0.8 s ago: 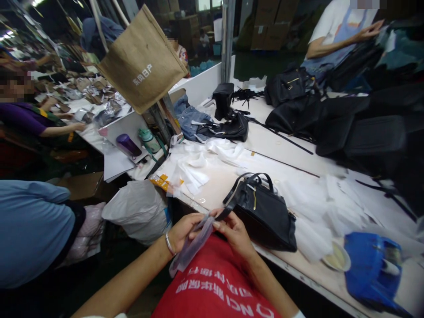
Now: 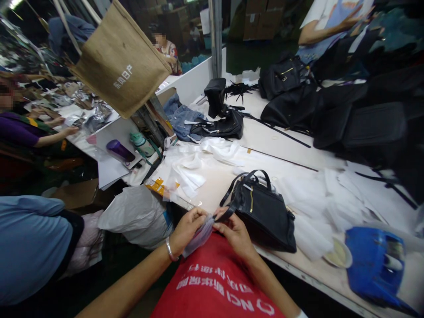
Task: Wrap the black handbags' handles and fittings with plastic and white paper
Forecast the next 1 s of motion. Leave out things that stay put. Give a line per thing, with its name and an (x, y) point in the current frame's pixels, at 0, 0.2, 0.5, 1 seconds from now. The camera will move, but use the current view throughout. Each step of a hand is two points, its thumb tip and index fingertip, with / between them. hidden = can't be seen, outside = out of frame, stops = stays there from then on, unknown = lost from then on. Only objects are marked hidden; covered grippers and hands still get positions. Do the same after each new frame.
clear plastic handle sleeve: (199, 237) (206, 227) (211, 220) (216, 217)
right hand: (217, 225)/(217, 219) (219, 221)/(219, 215) (219, 219)/(219, 214) (227, 210)/(223, 205)

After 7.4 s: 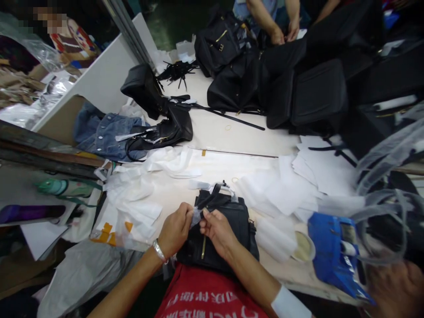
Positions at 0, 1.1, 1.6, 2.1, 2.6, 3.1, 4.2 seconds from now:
black handbag with gold zipper: (222, 231) (222, 228) (222, 224) (225, 224) (226, 222) (224, 224) (220, 236)
clear plastic handle sleeve: (195, 216) (198, 204) (199, 202) (203, 200) (210, 196) (218, 195) (181, 230)
left hand: (192, 212)/(193, 216) (195, 195)/(195, 199) (200, 192)/(200, 196) (205, 191)/(204, 194) (211, 187)/(214, 189) (218, 186)/(221, 186) (220, 192)/(219, 189)
right hand: (209, 208)/(209, 215) (212, 191)/(206, 187) (209, 199)/(203, 190) (218, 189)/(215, 182) (228, 188)/(225, 179) (233, 196)/(228, 184) (207, 209)/(196, 203)

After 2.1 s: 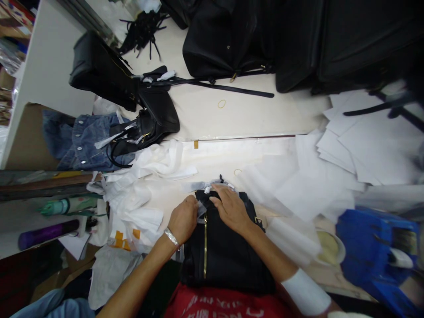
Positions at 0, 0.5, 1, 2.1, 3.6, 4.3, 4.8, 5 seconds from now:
black handbag with gold zipper: (224, 249) (226, 245) (225, 245) (222, 256) outside (220, 256) (210, 245) (212, 255)
clear plastic handle sleeve: (201, 208) (208, 201) (218, 197) (184, 238) (188, 250) (235, 163) (236, 158) (236, 158)
left hand: (197, 204)/(197, 206) (206, 196)/(209, 197) (214, 193)/(218, 191) (219, 196)/(217, 193) (145, 240)/(151, 242) (191, 284)/(186, 255) (182, 272)/(170, 254) (182, 270)/(182, 265)
right hand: (212, 202)/(208, 191) (226, 196)/(221, 184) (234, 203)/(226, 189) (203, 225)/(189, 219) outside (240, 217)/(245, 212) (270, 232)/(271, 221) (305, 258)/(299, 249)

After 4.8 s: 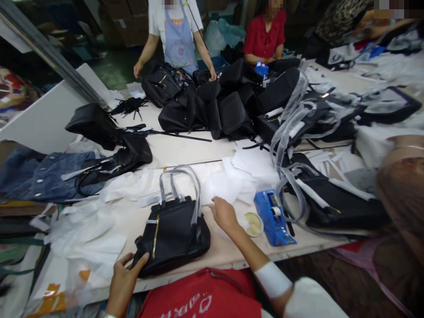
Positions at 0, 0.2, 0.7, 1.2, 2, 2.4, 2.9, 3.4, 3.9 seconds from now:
black handbag with gold zipper: (172, 235) (173, 238) (152, 249) (136, 265) (128, 276) (129, 276) (135, 273) (137, 272) (131, 276)
small white wrapping paper: (240, 219) (239, 226) (212, 204) (152, 232) (144, 232) stops
left hand: (147, 253)/(135, 253) (147, 250)/(146, 258) (130, 251)/(132, 242) (117, 246)/(121, 242) (112, 250)/(128, 234) (115, 249)/(127, 237) (117, 250)/(130, 233) (121, 249)/(132, 237) (120, 245)/(131, 228)
right hand: (210, 207)/(212, 203) (233, 221)/(231, 219) (202, 215)/(205, 206) (127, 239)/(132, 226) (128, 235)/(121, 222) (120, 234)/(113, 230) (127, 233)/(120, 228) (132, 227)/(122, 231) (129, 226)/(131, 213)

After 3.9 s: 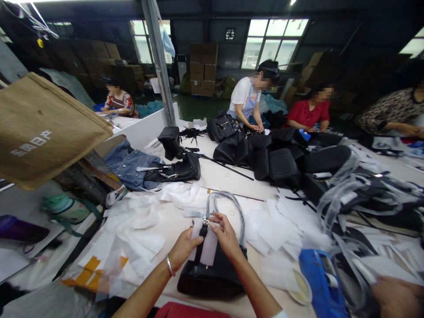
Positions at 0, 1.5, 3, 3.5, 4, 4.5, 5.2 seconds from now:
black handbag with gold zipper: (211, 271) (213, 269) (213, 261) (210, 255) (211, 258) (223, 258) (233, 256)
small white wrapping paper: (204, 242) (204, 240) (201, 231) (201, 229) (205, 230) (216, 233) (224, 238)
left hand: (205, 238)/(209, 228) (204, 234)/(207, 225) (208, 230)/(212, 227) (207, 234)/(211, 233) (207, 232)/(210, 234) (213, 239)/(217, 236) (225, 236)/(218, 229)
right hand: (213, 226)/(213, 215) (212, 225)/(211, 224) (209, 226)/(204, 222) (210, 224)/(207, 224) (212, 230)/(210, 231) (217, 231)/(219, 236) (223, 231)/(222, 230)

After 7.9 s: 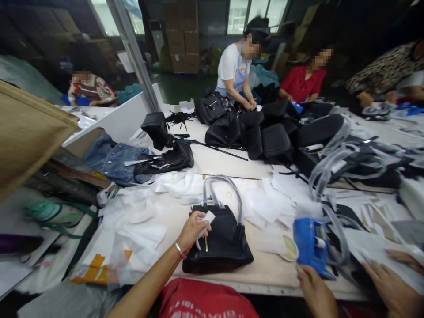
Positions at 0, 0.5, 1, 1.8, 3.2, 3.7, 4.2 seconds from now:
black handbag with gold zipper: (217, 241) (211, 243) (217, 233) (214, 239) (226, 246) (224, 248) (221, 247)
left hand: (210, 222)/(207, 219) (209, 222)/(205, 219) (205, 214)/(207, 215) (198, 221)/(206, 226) (210, 232)/(207, 229) stops
right hand: (285, 253)/(283, 254) (215, 222)/(210, 222) (211, 215)/(211, 215) (208, 224)/(208, 217) (345, 278)/(343, 278) (339, 277)/(340, 287) (332, 294)/(333, 301)

